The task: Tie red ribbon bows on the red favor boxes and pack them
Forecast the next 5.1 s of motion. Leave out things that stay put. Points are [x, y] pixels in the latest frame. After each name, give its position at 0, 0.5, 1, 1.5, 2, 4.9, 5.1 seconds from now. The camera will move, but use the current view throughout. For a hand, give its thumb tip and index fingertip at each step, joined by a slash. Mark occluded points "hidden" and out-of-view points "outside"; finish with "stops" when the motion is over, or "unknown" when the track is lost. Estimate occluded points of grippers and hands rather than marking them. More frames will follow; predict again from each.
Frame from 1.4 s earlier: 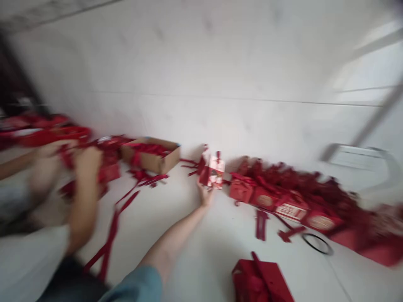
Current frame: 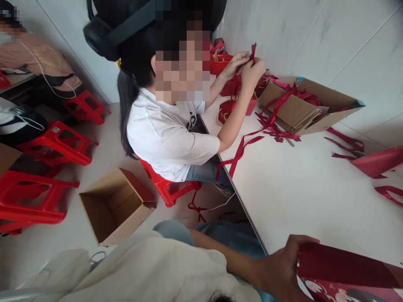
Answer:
triangular favor box with cartoon couple: [349, 275] [374, 220] outside outside [381, 245] [391, 247] [365, 241]
left hand: outside/[319, 244] [348, 228]/[321, 198] outside/[375, 210] [340, 258]/[319, 202] [308, 242]/[321, 189] unknown

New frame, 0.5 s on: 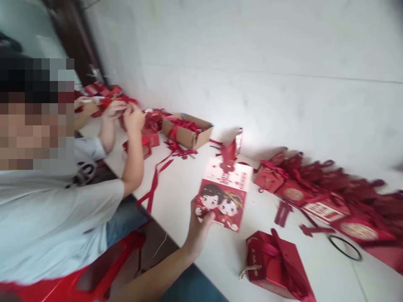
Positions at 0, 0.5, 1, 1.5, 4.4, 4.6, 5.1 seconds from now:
triangular favor box with cartoon couple: [224, 195] [249, 204] [223, 219] [204, 216] [210, 213] [214, 214] [232, 207]
left hand: [214, 209]/[205, 195] [233, 220]/[219, 190] [206, 238]/[197, 201] [191, 241]/[160, 202] unknown

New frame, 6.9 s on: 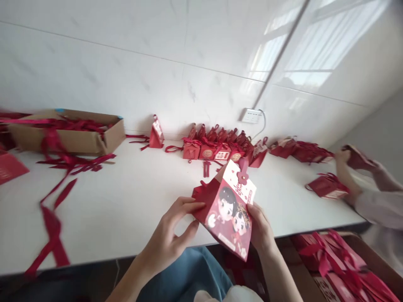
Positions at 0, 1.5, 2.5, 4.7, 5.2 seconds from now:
triangular favor box with cartoon couple: [227, 210] [280, 262] [263, 260] outside outside
left hand: [198, 219]/[206, 206] [300, 223]/[277, 227] [280, 211]/[263, 216] [250, 233]/[259, 224] [245, 235]/[258, 226]

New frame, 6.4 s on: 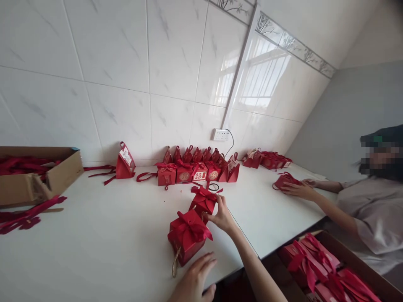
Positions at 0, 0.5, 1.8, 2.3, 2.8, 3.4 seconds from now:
red bow-tied box with round gold emblem: [187, 237] [173, 225] [151, 215] stops
square red box with ribbon and rope handles: [203, 204] [218, 231] [177, 241] [175, 244] [176, 246] [177, 252]
left hand: [205, 288]/[217, 261] [197, 255]/[192, 232] [169, 239]/[169, 239] [165, 244]/[161, 241] [80, 255]/[84, 257] [174, 241]/[176, 239]
right hand: [204, 213]/[211, 194] [215, 247]/[230, 227] [188, 218]/[187, 223] [190, 223]/[190, 233] [237, 203]/[235, 211] [181, 235]/[177, 241]

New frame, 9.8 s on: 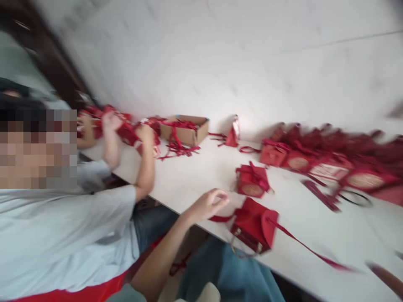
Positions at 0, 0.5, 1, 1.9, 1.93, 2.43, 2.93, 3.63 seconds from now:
left hand: [228, 200]/[230, 199] [245, 212]/[237, 213] [238, 209]/[240, 209] [222, 204]/[212, 206] [220, 204]/[211, 206] [219, 179]/[211, 190] [238, 156]/[240, 165] [266, 158]/[265, 158]

